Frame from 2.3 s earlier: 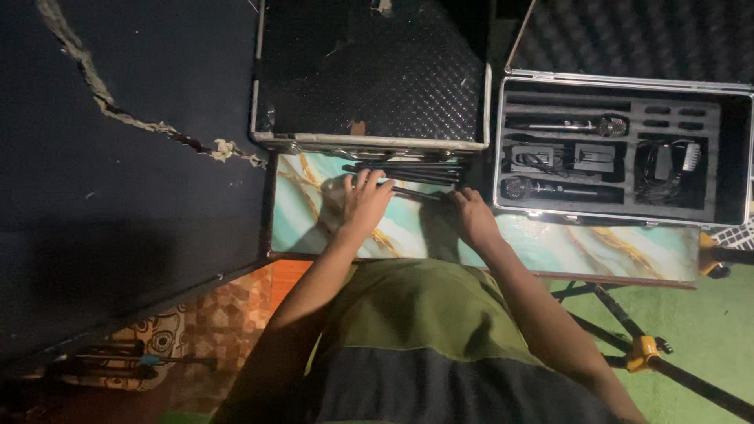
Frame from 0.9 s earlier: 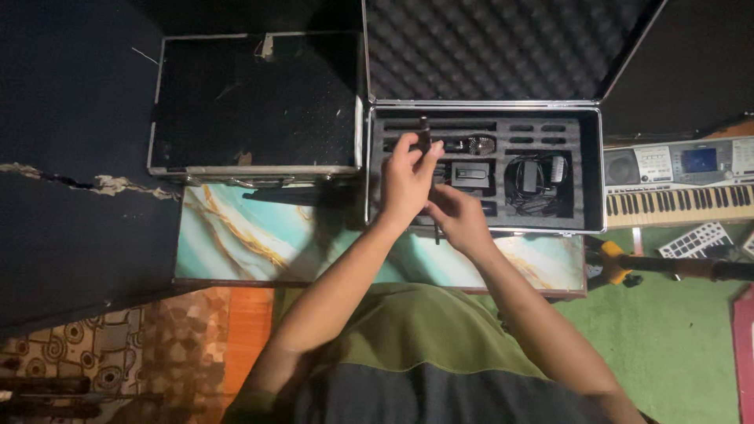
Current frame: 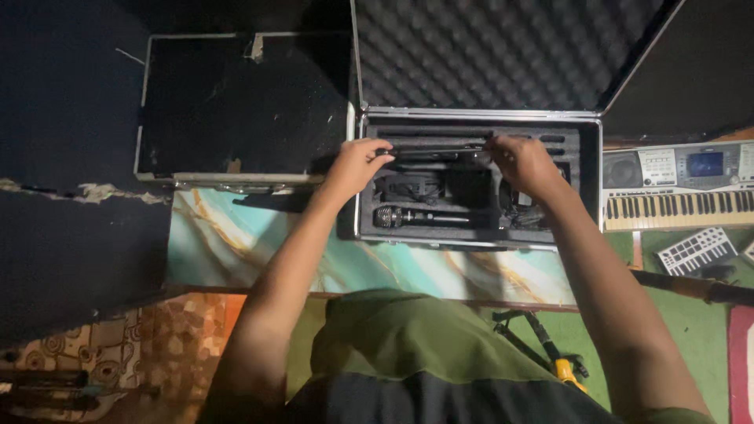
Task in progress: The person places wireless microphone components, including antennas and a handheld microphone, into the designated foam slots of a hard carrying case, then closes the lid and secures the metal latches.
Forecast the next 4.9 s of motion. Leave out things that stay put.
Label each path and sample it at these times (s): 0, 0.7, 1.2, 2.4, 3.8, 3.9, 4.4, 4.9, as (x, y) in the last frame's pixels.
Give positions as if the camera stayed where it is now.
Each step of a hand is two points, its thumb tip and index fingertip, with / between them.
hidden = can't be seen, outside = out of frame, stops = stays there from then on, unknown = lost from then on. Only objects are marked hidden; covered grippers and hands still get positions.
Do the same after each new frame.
black rod antenna: (436, 150) (424, 141) (425, 138) (436, 141) stops
black rod antenna: (282, 214) (282, 214) (282, 214) (282, 214) (279, 227) (275, 230) (288, 236) (414, 219)
left hand: (390, 160)/(388, 148) (383, 141)/(381, 134) (385, 139)/(383, 127) (153, 259)/(146, 238) (264, 230)/(263, 222) (260, 233)/(258, 225) (260, 240)/(252, 227) (366, 206)/(363, 189)
right hand: (493, 154)/(488, 147) (474, 149)/(472, 134) (471, 138)/(470, 126) (270, 250)/(275, 226) (322, 226)/(325, 219) (322, 232)/(318, 219) (358, 248)/(348, 238) (477, 255)/(473, 237)

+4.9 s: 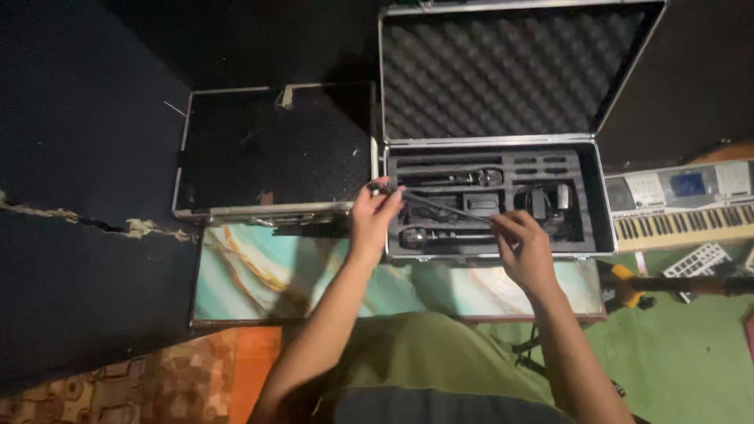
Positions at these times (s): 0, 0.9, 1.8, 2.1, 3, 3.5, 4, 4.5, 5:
black rod antenna: (438, 206) (463, 183) (452, 153) (446, 148) (443, 151) (443, 151) hidden hidden hidden
black rod antenna: (294, 227) (294, 227) (294, 227) (294, 227) (294, 227) (294, 227) (294, 227) (294, 227) (312, 227)
left hand: (394, 198)/(389, 185) (453, 204)/(451, 190) (412, 158)/(407, 158) (407, 156)/(404, 155) (404, 160)/(401, 151) (333, 235)/(327, 216) (249, 258)/(241, 238) (294, 239)/(298, 227) (307, 231)/(312, 225)
right hand: (498, 234)/(492, 218) (481, 182)/(488, 157) (495, 161)/(495, 150) (496, 161)/(490, 144) (496, 171)/(495, 150) (420, 230)/(422, 213) (336, 245)/(337, 226) (342, 236)/(342, 223) (355, 237)/(351, 222)

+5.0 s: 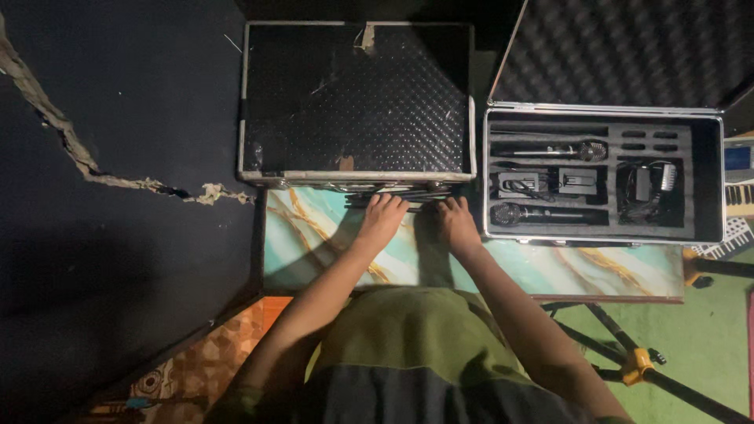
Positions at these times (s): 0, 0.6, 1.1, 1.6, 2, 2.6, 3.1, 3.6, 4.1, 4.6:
black rod antenna: (403, 208) (416, 225) (481, 234) (593, 200) (589, 200) (615, 178) (557, 139) (555, 132) (616, 144) hidden
left hand: (399, 213)/(403, 207) (419, 233)/(416, 225) (490, 243)/(489, 229) (594, 212)/(582, 198) (600, 188)/(590, 181) (565, 177)/(565, 162) (511, 140)/(508, 136) (510, 137)/(506, 134) (586, 193)/(584, 162) (454, 267)/(445, 236)
right hand: (443, 221)/(439, 205) (479, 224)/(480, 212) (546, 228)/(547, 214) (594, 237)/(589, 214) (601, 245)/(591, 226) (667, 196)/(658, 184) (600, 143)/(599, 138) (599, 149)/(595, 130) (638, 187)/(648, 167) (546, 249)/(552, 223)

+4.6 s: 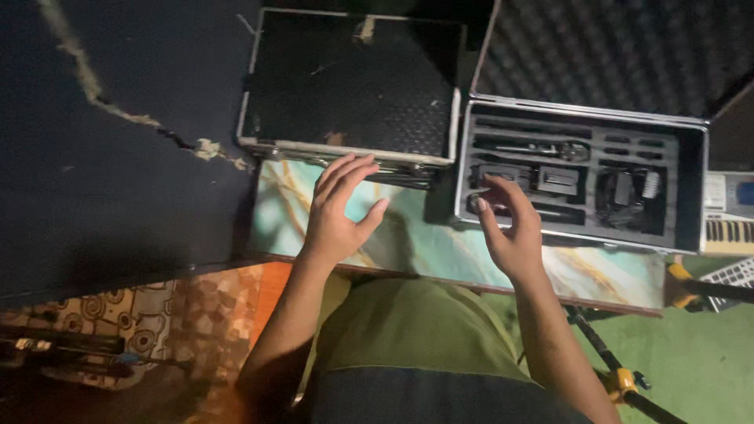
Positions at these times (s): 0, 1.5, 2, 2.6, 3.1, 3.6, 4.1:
black rod antenna: (389, 183) (388, 185) (364, 190) (422, 193) (554, 204) (608, 182) (574, 141)
left hand: (383, 201)/(374, 167) (378, 188)/(389, 173) (367, 200)/(368, 189) (380, 193)/(384, 183) (489, 195)/(505, 186) (544, 183)/(557, 172) (520, 143)/(518, 139)
right hand: (480, 202)/(487, 178) (429, 208)/(426, 188) (413, 207)/(417, 200) (500, 217)/(506, 201) (618, 237)/(627, 224) (669, 209)/(671, 193) (629, 159)/(632, 143)

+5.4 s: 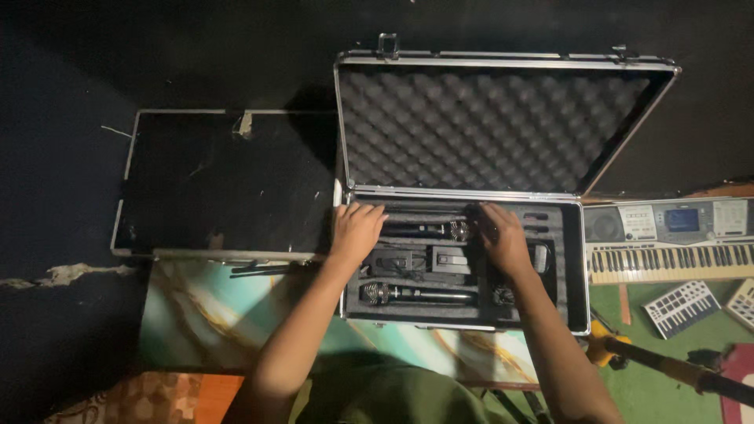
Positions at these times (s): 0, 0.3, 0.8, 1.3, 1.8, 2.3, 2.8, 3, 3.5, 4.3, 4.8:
black rod antenna: hidden hidden hidden hidden (266, 264) (283, 262) (274, 273) (256, 281) (278, 316) (421, 301) (420, 217)
black rod antenna: hidden hidden hidden hidden (264, 268) (285, 267) (277, 281) (262, 288) (282, 292) stops
left hand: (385, 217)/(383, 208) (355, 248)/(350, 228) (222, 339)/(208, 307) (153, 335)/(152, 320) (249, 284)/(252, 268) (265, 270)/(268, 265) (245, 280)/(252, 272) (232, 290)/(228, 284) (223, 336)/(217, 318) (364, 313)/(369, 298) (374, 217)/(375, 209)
right hand: (481, 230)/(483, 205) (476, 257)/(482, 238) (377, 316)/(381, 294) (279, 328)/(281, 307) (299, 294)/(297, 267) (303, 270)/(300, 260) (306, 275)/(303, 269) (289, 282)/(289, 277) (343, 331)/(335, 316) (501, 328)/(489, 308) (474, 233)/(470, 226)

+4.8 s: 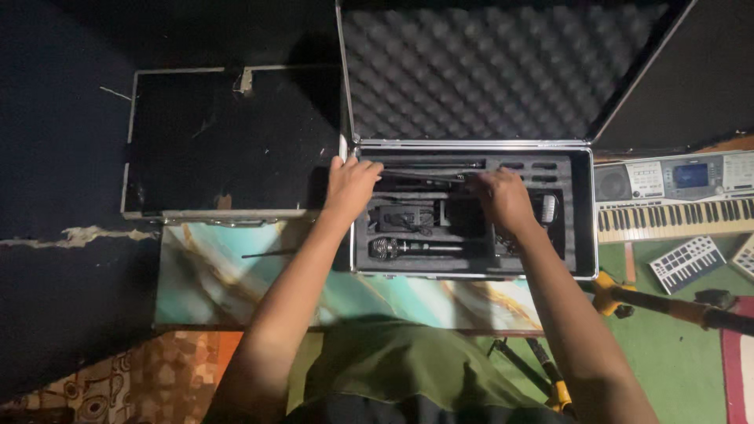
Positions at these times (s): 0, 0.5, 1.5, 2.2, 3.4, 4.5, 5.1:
black rod antenna: (289, 252) (289, 252) (289, 252) (289, 252) (279, 257) (380, 289) (450, 222)
left hand: (378, 177)/(379, 168) (372, 165)/(374, 164) (344, 237)/(343, 216) (204, 334)/(195, 309) (252, 270)/(260, 258) (314, 299)/(315, 285) (396, 226)/(393, 220)
right hand: (478, 190)/(474, 183) (469, 174)/(464, 163) (461, 236)/(464, 218) (326, 304)/(325, 282) (323, 262)/(319, 248) (458, 307)/(448, 288) (517, 242)/(510, 223)

